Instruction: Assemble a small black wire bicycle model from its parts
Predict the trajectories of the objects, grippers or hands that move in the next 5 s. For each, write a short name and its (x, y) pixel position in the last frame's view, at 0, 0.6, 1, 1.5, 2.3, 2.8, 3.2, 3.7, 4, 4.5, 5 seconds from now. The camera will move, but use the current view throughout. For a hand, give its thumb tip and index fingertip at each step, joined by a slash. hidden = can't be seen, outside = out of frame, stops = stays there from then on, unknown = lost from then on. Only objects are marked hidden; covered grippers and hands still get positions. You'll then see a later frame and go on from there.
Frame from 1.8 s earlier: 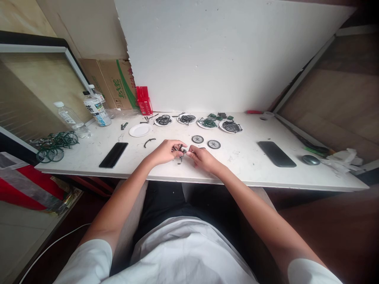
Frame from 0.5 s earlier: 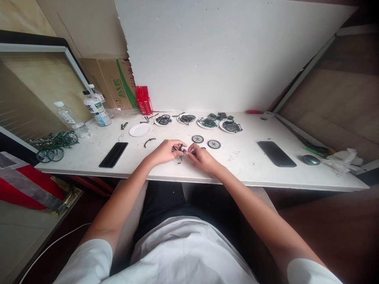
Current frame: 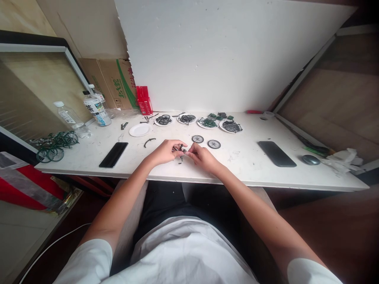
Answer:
black miniature bicycle frame: (178, 149) (179, 149) (180, 149) (180, 149) (180, 148) (179, 144) (180, 144) (185, 146) (186, 148) (191, 138) (187, 141)
thin mini screwdriver: (189, 151) (190, 152) (190, 152) (190, 151) (190, 151) (196, 151) stops
left hand: (183, 153)/(187, 148) (183, 154)/(187, 148) (185, 154)/(188, 148) (184, 154)/(188, 148) (185, 154)/(190, 148) (186, 148)/(186, 144) (184, 147)/(187, 142) (181, 148)/(192, 142) (183, 151)/(193, 145) (184, 144)/(183, 136) (181, 140)/(181, 136)
right hand: (187, 153)/(191, 155) (187, 153)/(192, 155) (188, 153)/(193, 154) (188, 153)/(192, 154) (188, 151)/(193, 156) (192, 150)/(196, 151) (193, 151)/(196, 151) (189, 146)/(190, 148) (188, 148)/(190, 152) (198, 139)/(198, 143) (196, 144)/(194, 144)

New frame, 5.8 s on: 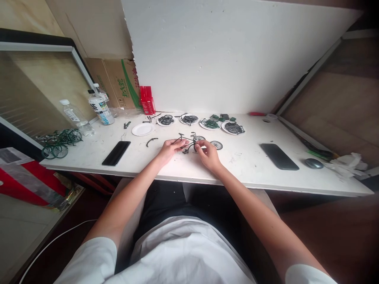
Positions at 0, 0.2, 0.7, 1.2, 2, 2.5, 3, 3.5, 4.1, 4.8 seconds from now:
black miniature bicycle frame: (188, 142) (188, 144) (184, 145) (184, 143) (184, 143) (181, 140) (181, 142) (182, 141) (181, 140) (175, 137)
small black spoked wheel: (217, 145) (217, 145) (217, 145) (216, 144) (212, 138) (199, 142) (194, 145) (195, 143) (194, 143) (187, 137)
left hand: (185, 142)/(187, 141) (188, 147)/(189, 145) (190, 149)/(188, 145) (189, 147)/(186, 145) (189, 147)/(187, 146) (186, 144)/(186, 142) (186, 144)/(185, 141) (187, 146)/(185, 143) (188, 146)/(186, 144) (184, 141)/(181, 140)
right hand: (196, 144)/(195, 145) (198, 144)/(196, 146) (195, 146)/(193, 147) (207, 146)/(206, 141) (210, 137)/(214, 132) (201, 141)/(205, 137) (197, 145)/(198, 140) (198, 144)/(200, 139) (197, 144)/(201, 142) (201, 142)/(200, 142)

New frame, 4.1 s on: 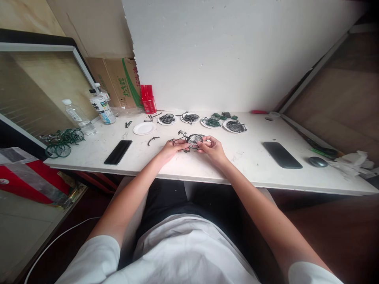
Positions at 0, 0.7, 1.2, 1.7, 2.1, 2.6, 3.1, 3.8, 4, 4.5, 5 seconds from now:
black miniature bicycle frame: (182, 139) (176, 135) stops
small black spoked wheel: (195, 141) (188, 135) (183, 133) (183, 133) stops
left hand: (189, 145)/(187, 143) (185, 139)/(182, 139) (181, 137)/(178, 136) stops
right hand: (198, 142)/(202, 141) (202, 141)/(201, 141) (198, 149)/(195, 149) (196, 150)/(193, 149) (198, 148)/(196, 147) (192, 153)/(191, 153) (192, 152)/(190, 154) (190, 153)/(191, 155) (192, 151)/(192, 155) (191, 151)/(193, 153) (194, 147)/(194, 148)

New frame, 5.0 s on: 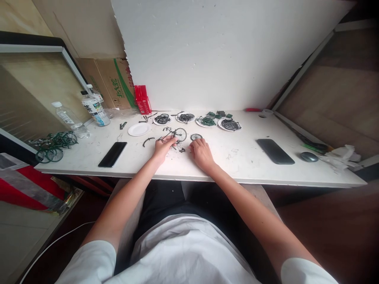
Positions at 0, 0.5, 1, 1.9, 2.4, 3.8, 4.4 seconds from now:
black miniature bicycle frame: (170, 135) (174, 137) (174, 137) (174, 137) (176, 138) stops
small black spoked wheel: (180, 135) (185, 137) (185, 138) (185, 138) (186, 140) stops
left hand: (178, 138)/(175, 137) (181, 141)/(179, 141) (182, 141)/(180, 141) (182, 141)/(180, 141) (184, 143)/(181, 143) (186, 147)/(183, 144) (185, 146)/(183, 144)
right hand: (190, 146)/(190, 148) (190, 145)/(190, 149) (189, 145)/(190, 149) (188, 146)/(189, 149) (190, 144)/(192, 147) (190, 143)/(192, 142) (189, 144)/(191, 140)

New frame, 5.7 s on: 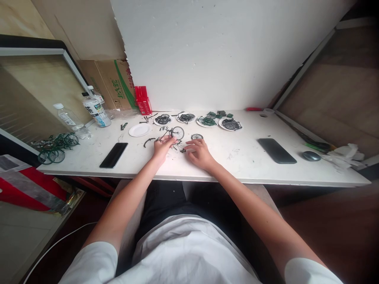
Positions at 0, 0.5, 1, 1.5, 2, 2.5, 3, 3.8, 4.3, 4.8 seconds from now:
black miniature bicycle frame: (167, 134) (166, 134) (166, 133) (160, 132) (155, 131) stops
small black spoked wheel: (178, 133) (177, 133) (176, 132) (171, 129) (165, 128) stops
miniature black chain and sprocket piece: (176, 147) (176, 147) (176, 147) (176, 147) (176, 147) (176, 147) (176, 147) (176, 147) (176, 147) (159, 147)
left hand: (178, 137)/(173, 137) (177, 137)/(172, 137) (176, 137)/(172, 137) (171, 133)/(167, 133) (165, 132)/(161, 133) stops
right hand: (189, 152)/(184, 150) (187, 153)/(183, 150) (189, 152)/(185, 149) (188, 152)/(186, 149) (180, 150)/(178, 143) (175, 145)/(176, 143) (172, 145)/(169, 144) (169, 148)/(169, 147) (171, 146)/(171, 147) (165, 149)/(164, 149)

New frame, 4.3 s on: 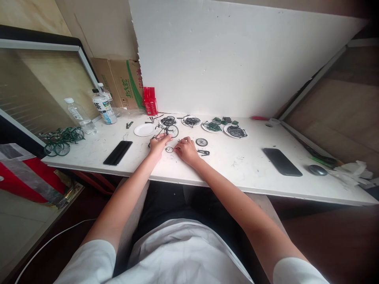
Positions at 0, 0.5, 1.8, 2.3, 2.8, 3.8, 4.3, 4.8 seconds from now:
black miniature bicycle frame: (162, 131) (161, 131) (161, 131) (178, 139) (182, 141) stops
small black spoked wheel: (172, 131) (172, 131) (172, 131) (189, 139) (193, 143) stops
miniature black chain and sprocket piece: (171, 149) (170, 148) (170, 148) (194, 150) (195, 148) (198, 146) (198, 147) (195, 148)
left hand: (173, 135)/(168, 134) (172, 135)/(167, 135) (173, 135)/(167, 134) (188, 143)/(184, 141) (191, 146)/(187, 145) stops
right hand: (175, 149)/(175, 149) (169, 151)/(168, 151) (171, 144)/(171, 145) (197, 144)/(196, 146) (197, 146)/(197, 142) (201, 142)/(200, 143) (202, 142)/(200, 144) (197, 147)/(197, 147)

